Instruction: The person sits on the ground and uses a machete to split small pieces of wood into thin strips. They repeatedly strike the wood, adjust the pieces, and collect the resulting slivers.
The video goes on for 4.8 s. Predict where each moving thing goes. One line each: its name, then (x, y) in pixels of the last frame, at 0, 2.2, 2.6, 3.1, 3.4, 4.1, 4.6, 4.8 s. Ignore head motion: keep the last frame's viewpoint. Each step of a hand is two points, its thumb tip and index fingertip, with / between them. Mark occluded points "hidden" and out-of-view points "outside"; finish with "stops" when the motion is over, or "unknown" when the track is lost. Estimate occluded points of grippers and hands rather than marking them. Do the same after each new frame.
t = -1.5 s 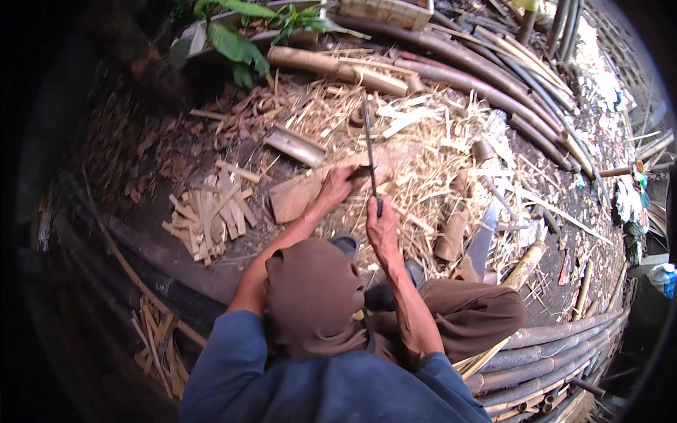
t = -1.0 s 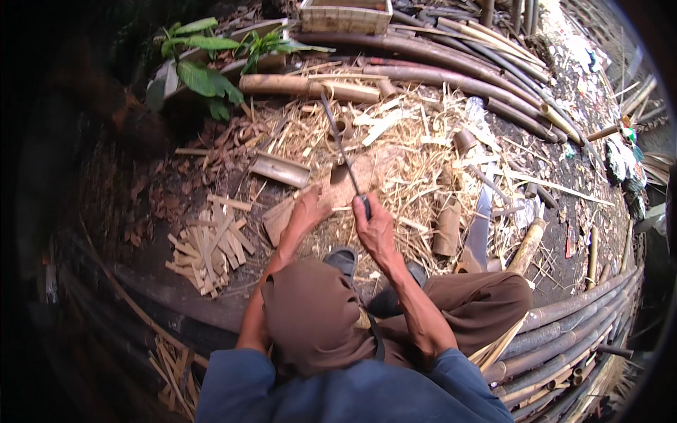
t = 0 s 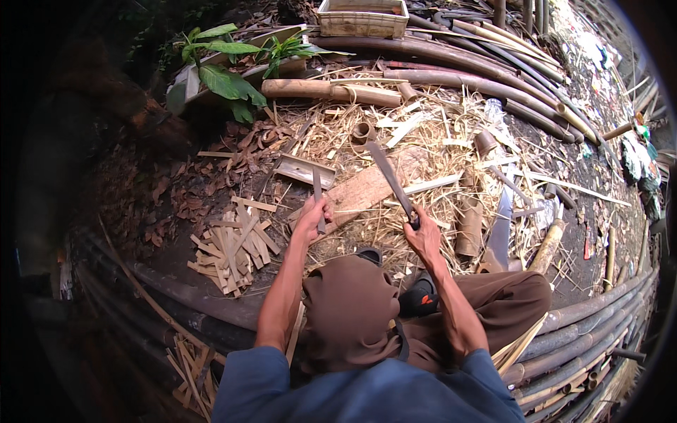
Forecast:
machete: (394, 184) (349, 197) (408, 185) (414, 185) (381, 177) (405, 157) (380, 194) (418, 177)
bamboo strip with dark skin: (318, 198) (318, 186) (343, 217) (346, 210) (327, 200) (329, 221) (329, 218) (322, 246)
left hand: (326, 193)/(326, 197) (323, 212)/(328, 209) (327, 257)/(329, 243) (325, 229)/(328, 213) (322, 211)/(333, 202) (332, 249)/(335, 241) (323, 255)/(325, 244) (315, 270)/(318, 258)
right hand: (408, 225)/(415, 209) (371, 224)/(378, 220) (409, 200)/(414, 196) (415, 199)/(420, 197) (400, 208)/(403, 205) (412, 193)/(418, 191) (406, 207)/(410, 202) (419, 193)/(424, 189)

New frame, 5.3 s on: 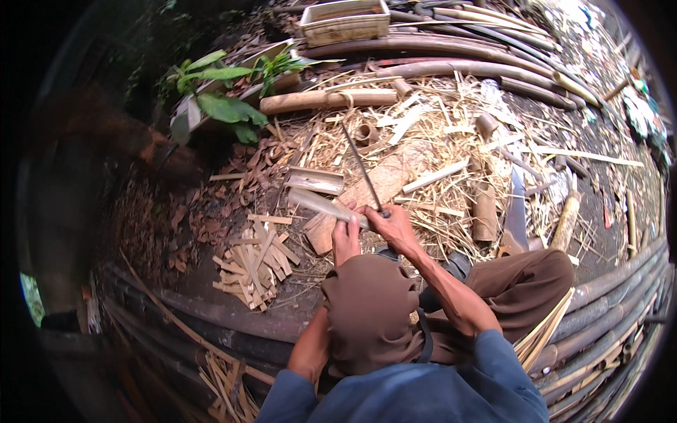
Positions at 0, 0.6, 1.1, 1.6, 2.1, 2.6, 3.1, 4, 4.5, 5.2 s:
machete: (366, 176) (376, 188) (358, 205) (413, 197) (424, 223) (401, 190) (386, 180) (385, 182) (379, 173) (378, 174)
bamboo strip with dark skin: (328, 208) (344, 216) (349, 201) (334, 177) (344, 183) (363, 188) (379, 194) stops
left hand: (350, 215)/(349, 203) (350, 247)/(350, 236) (350, 239)/(347, 219) (343, 181)/(339, 171) (340, 173)/(333, 166) (365, 184)/(364, 176) (389, 194)/(383, 193) (391, 196)/(384, 191) (388, 196)/(384, 189) (384, 195)/(381, 188)
right hand: (373, 210)/(379, 218) (403, 197)/(407, 193) (400, 204)/(405, 200) (414, 226)/(419, 215) (420, 243)/(423, 229) (406, 216)/(407, 200) (397, 198)/(385, 204) (395, 200)/(383, 204) (391, 196)/(385, 186) (388, 203)/(386, 187)

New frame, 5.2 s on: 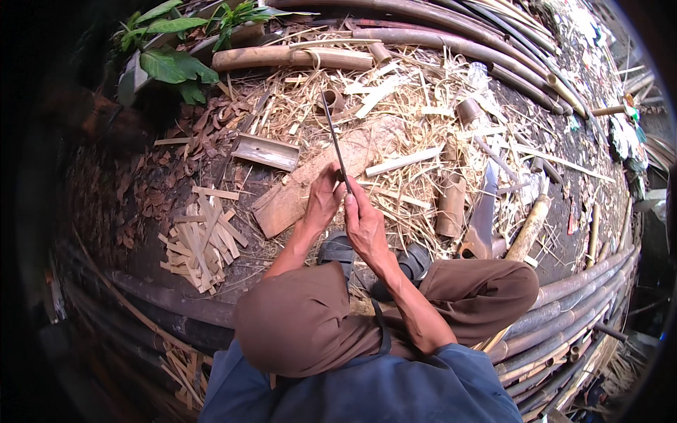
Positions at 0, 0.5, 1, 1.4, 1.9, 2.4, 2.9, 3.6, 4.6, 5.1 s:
machete: (341, 161) (324, 169) (333, 205) (353, 193) (358, 164) (356, 166) (354, 163) (356, 152) (349, 168) (348, 163)
bamboo strip with dark skin: (340, 174) (327, 183) (320, 175) (312, 164) (344, 179) (349, 176) (349, 174) (354, 170) (351, 175) (346, 145)
left hand: (344, 182)/(341, 173) (317, 179)/(313, 182) (300, 167)/(301, 175) (308, 154)/(307, 147) (354, 180)/(348, 177) (356, 183)/(352, 171) (357, 180)/(353, 173) (357, 175)/(355, 167) (349, 179)/(332, 155) (363, 146)/(350, 142)
right hand: (349, 198)/(348, 176) (337, 203)/(343, 198) (349, 220)/(347, 231) (358, 216)/(361, 204) (370, 189)/(354, 187) (367, 189)/(354, 205) (364, 192)/(356, 184) (365, 188)/(361, 170) (361, 192)/(364, 180) (355, 196)/(359, 186)

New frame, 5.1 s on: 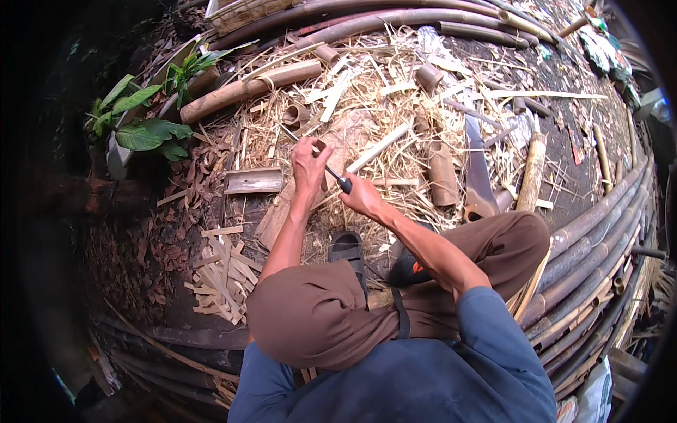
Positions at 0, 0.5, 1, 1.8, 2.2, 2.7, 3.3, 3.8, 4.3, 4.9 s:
machete: (326, 167) (324, 171) (326, 176) (322, 176) (325, 181) (326, 198) (350, 207) (326, 200) (331, 200) (347, 206)
bamboo strip with dark skin: (316, 151) (312, 148) (308, 154) (299, 162) (300, 165) (294, 168) (293, 184) (300, 187) (296, 185) (304, 179)
left hand: (331, 148)/(319, 147) (325, 145)/(317, 150) (325, 147)/(319, 151) (316, 148)/(309, 153) (313, 154)/(305, 161) (274, 152)/(274, 156) (266, 184)/(272, 190) (274, 188)/(283, 199) (274, 187)/(282, 198) (285, 178)/(289, 191)
right hand: (342, 195)/(344, 184) (340, 193)/(341, 183) (341, 194)/(343, 184) (343, 191)/(342, 182) (343, 192)/(341, 182) (352, 222)/(356, 210) (357, 232)/(364, 221) (334, 228)/(340, 228) (341, 229)/(346, 229) (357, 227)/(361, 228)

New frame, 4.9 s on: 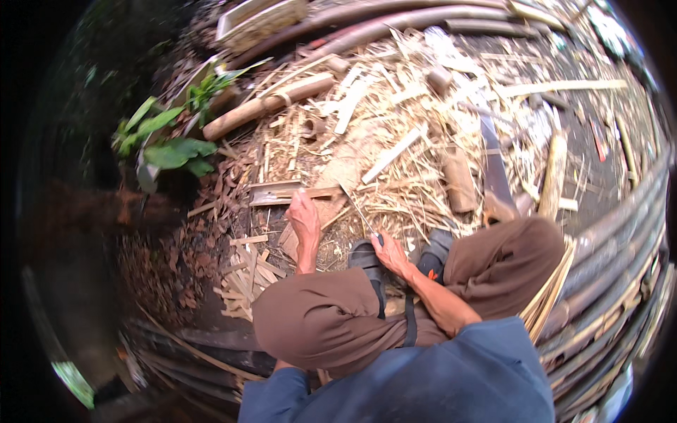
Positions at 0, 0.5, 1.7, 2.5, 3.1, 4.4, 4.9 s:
machete: (362, 216) (362, 208) (366, 215) (346, 225) (343, 207) (333, 174) (331, 178)
bamboo strip with dark skin: (315, 192) (281, 201) (303, 205) (309, 219) (303, 200) (309, 187) (324, 193)
left hand: (297, 192)/(303, 204) (248, 251)/(241, 241) (295, 187)/(292, 182) (292, 219)/(296, 223) (309, 202)/(313, 197) (302, 185)/(322, 184) (319, 186)/(340, 193)
right hand: (372, 236)/(377, 236) (379, 229)/(385, 233) (382, 239)/(389, 247) (359, 248)/(366, 249) (371, 239)/(377, 228) (345, 203)/(347, 183) (346, 193)/(348, 213)

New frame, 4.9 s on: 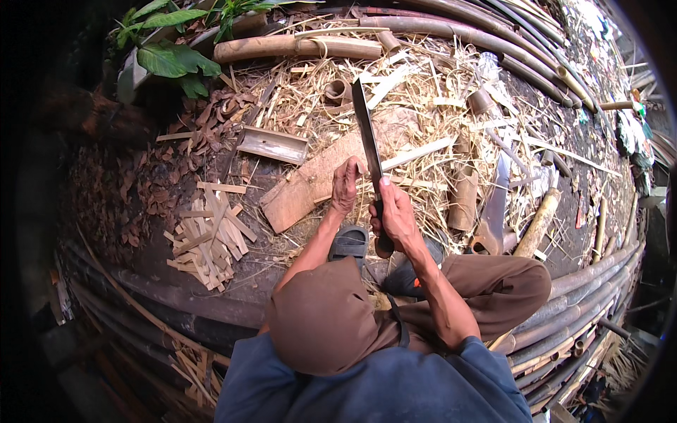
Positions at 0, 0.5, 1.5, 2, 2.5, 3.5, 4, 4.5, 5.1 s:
machete: (371, 157) (371, 161) (366, 154) (358, 146) (357, 144) (358, 157) (354, 164) (346, 170) (346, 178)
bamboo strip with dark skin: (354, 169) (359, 170) (360, 169) (356, 165) (354, 163) (372, 156) (365, 163) (354, 156) (323, 146)
left hand: (348, 158)/(361, 173) (358, 160)/(364, 174) (356, 159)/(365, 172) (349, 156)/(359, 164) (322, 160)/(332, 148) (372, 158)/(367, 136) (274, 197)/(259, 180) (295, 239)/(294, 233) (336, 156)/(323, 137)
right hand: (383, 180)/(375, 200) (384, 183)/(375, 203) (375, 185)/(368, 170) (370, 179)/(367, 160) (368, 183)/(367, 165) (361, 185)/(372, 168) (361, 197)/(362, 200) (353, 192)/(356, 200) (353, 202)/(360, 208)

